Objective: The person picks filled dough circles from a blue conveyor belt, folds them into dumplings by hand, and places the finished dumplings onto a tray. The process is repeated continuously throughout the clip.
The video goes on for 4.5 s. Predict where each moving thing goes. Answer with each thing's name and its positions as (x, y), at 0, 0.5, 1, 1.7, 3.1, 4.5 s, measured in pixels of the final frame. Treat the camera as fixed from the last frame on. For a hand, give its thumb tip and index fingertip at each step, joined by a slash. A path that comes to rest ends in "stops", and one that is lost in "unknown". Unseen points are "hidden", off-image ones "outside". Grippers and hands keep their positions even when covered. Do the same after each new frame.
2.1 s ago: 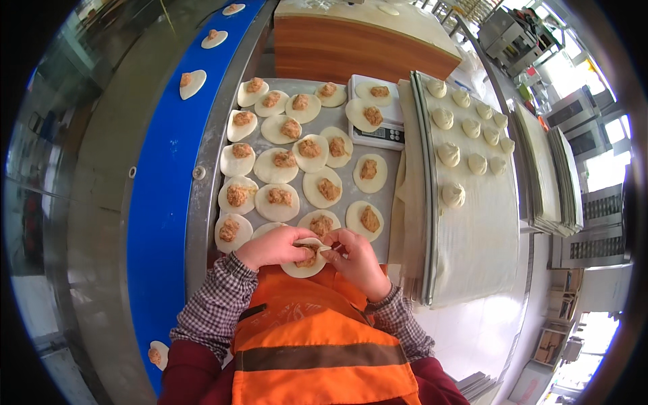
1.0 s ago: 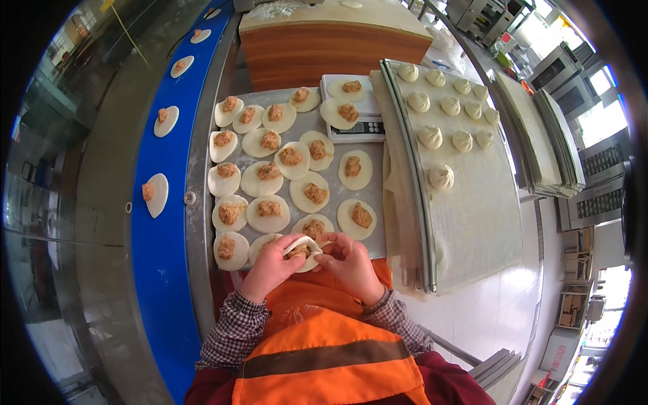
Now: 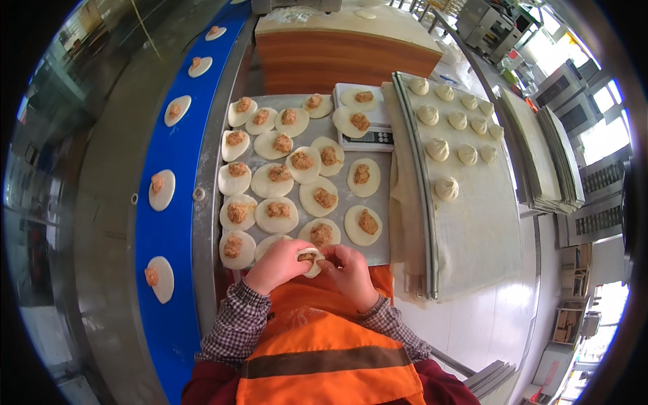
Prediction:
filled dough circle / pleated dumpling: (310, 262) (307, 261) (308, 255) (312, 263) (323, 264) (372, 256)
left hand: (310, 261)/(313, 250) (306, 259)/(313, 251) (292, 237)/(307, 240) (302, 248)/(315, 255) (306, 241)/(321, 251) (334, 216)/(355, 228)
right hand: (321, 261)/(325, 256) (319, 262)/(321, 253) (317, 262)/(320, 253) (319, 268)/(322, 259) (327, 278)/(331, 264) (354, 281)/(362, 237)

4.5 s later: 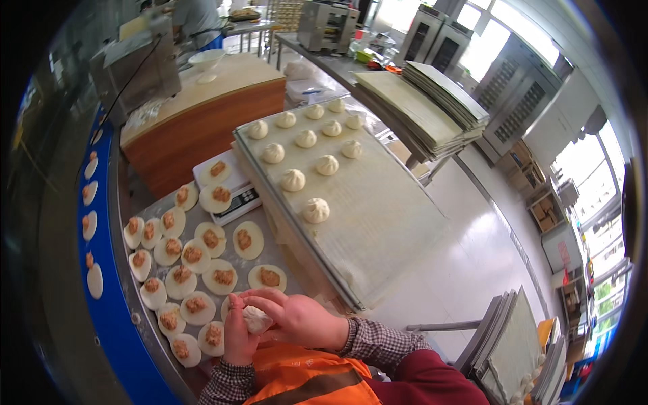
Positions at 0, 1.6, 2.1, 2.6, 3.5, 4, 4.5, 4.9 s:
filled dough circle / pleated dumpling: (255, 319) hidden (364, 146) stops
filled dough circle / pleated dumpling: (89, 192) (125, 331) (137, 370) (206, 353) (220, 349) (219, 348) (215, 343) (219, 347)
left hand: (228, 293)/(256, 292) (110, 321)/(107, 333) (138, 365)/(130, 365) (188, 343)/(196, 331) (251, 334)/(249, 320) (252, 333)/(250, 319) (245, 330)/(245, 316) (251, 335)/(250, 320)
right hand: (265, 339)/(247, 304) (363, 154)/(357, 145) (227, 251)/(214, 238) (213, 322)/(214, 317) (252, 324)/(250, 319) stops

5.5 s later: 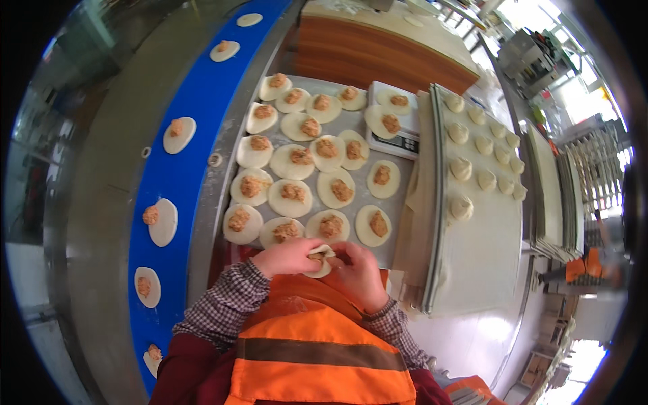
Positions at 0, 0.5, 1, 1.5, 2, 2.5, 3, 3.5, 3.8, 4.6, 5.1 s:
filled dough circle / pleated dumpling: (320, 260) (314, 261) (316, 253) (314, 258) (311, 247) (307, 256) (309, 257) (308, 261) (306, 263) (317, 269) (363, 263)
left hand: (318, 265)/(328, 250) (313, 264)/(320, 252) (317, 252)/(325, 243) (313, 255)/(327, 249) (304, 232)/(318, 233) (301, 229)/(312, 245) (310, 238)/(323, 245) (317, 255)/(325, 249) (312, 239)/(321, 250) (321, 228)/(335, 257) (371, 220)/(385, 233)
right hand: (329, 259)/(332, 250) (326, 262)/(331, 254) (326, 254)/(330, 251) (325, 261)/(329, 253) (323, 255)/(327, 253) (319, 262)/(322, 251) (322, 266)/(326, 256) (324, 271)/(328, 263) (322, 270)/(326, 264) (324, 281)/(328, 269) (359, 286)/(384, 242)

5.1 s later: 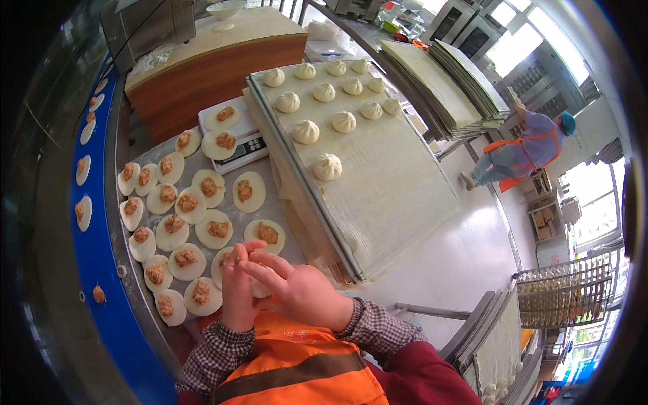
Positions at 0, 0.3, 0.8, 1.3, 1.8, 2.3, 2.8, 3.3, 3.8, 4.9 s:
filled dough circle / pleated dumpling: (258, 283) (362, 178) (376, 155) (365, 154) stops
filled dough circle / pleated dumpling: (82, 169) (82, 169) (82, 169) (86, 258) (95, 297) (112, 329) (208, 311) (211, 316) (207, 306) (216, 308)
left hand: (232, 247)/(259, 245) (247, 218)/(284, 209) (181, 318)/(199, 316) (84, 243)/(84, 259) (103, 289)/(100, 292) (124, 324)/(121, 312) (215, 299)/(213, 282) (229, 306)/(229, 289) (218, 296)/(223, 281) (236, 305)/(235, 285)
right hand: (264, 306)/(248, 261) (359, 191)/(364, 165) (376, 161)/(376, 136) (370, 182)/(366, 168) (318, 217)/(311, 204) (239, 285)/(230, 273) (230, 290)/(232, 283) (236, 295)/(232, 285) (236, 294)/(238, 285) (239, 297)/(238, 289)

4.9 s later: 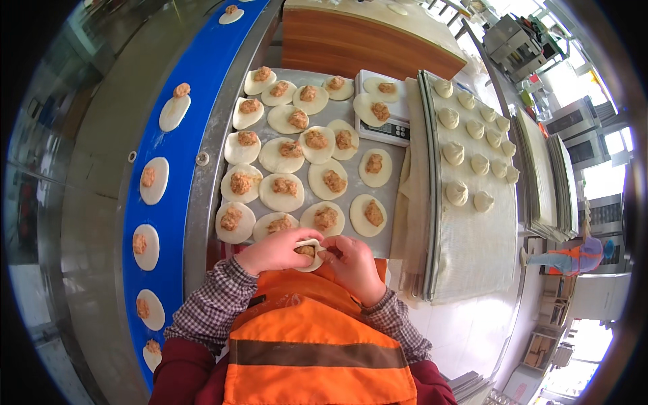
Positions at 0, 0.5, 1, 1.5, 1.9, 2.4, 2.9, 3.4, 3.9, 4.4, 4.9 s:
filled dough circle / pleated dumpling: (308, 254) (308, 249) (308, 253) (308, 249) (310, 256) (303, 248) (302, 252) (303, 256) (303, 262) (306, 259) (331, 262)
left hand: (313, 259)/(321, 240) (309, 256)/(313, 238) (310, 256)/(318, 244) (309, 244)/(320, 237) (309, 253)/(320, 244) (286, 221)/(308, 232) (302, 234)/(315, 243) (308, 249)/(314, 243) (307, 244)/(315, 248) (300, 224)/(319, 244) (325, 227)/(342, 247)
right hand: (322, 254)/(326, 247) (322, 252)/(326, 247) (321, 253)/(325, 246) (321, 254)/(325, 249) (319, 256)/(322, 247) (316, 255)/(320, 243) (316, 259)/(319, 247) (319, 263)/(322, 256) (317, 266)/(320, 258) (317, 267)/(321, 255) (336, 275)/(343, 264)

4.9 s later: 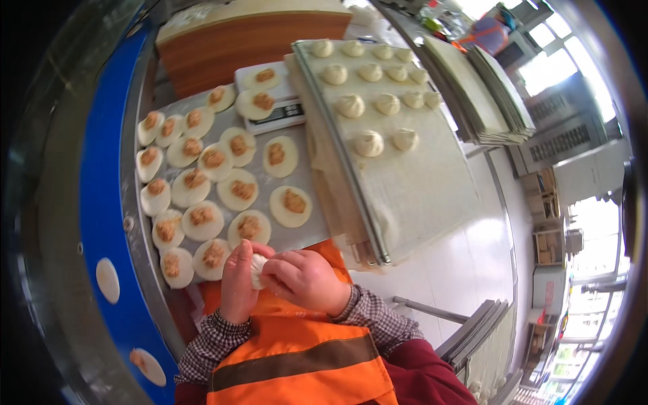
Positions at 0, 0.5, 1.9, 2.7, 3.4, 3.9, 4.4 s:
filled dough circle / pleated dumpling: (258, 271) (434, 154) (431, 133) stops
filled dough circle: hidden hidden (90, 70) (90, 70) (101, 109) (84, 127) (155, 200)
left hand: (239, 241)/(266, 252) (302, 183)/(335, 186) (120, 221)/(130, 219) (91, 117)/(92, 121) (98, 111)/(96, 126) (98, 140)/(95, 146) (179, 203)/(188, 188)
right hand: (267, 282)/(267, 269) (423, 164)/(433, 142) (359, 202)/(352, 190) (306, 191)/(305, 183) (305, 201)/(305, 196) (288, 200)/(286, 194) (205, 191)/(204, 190)

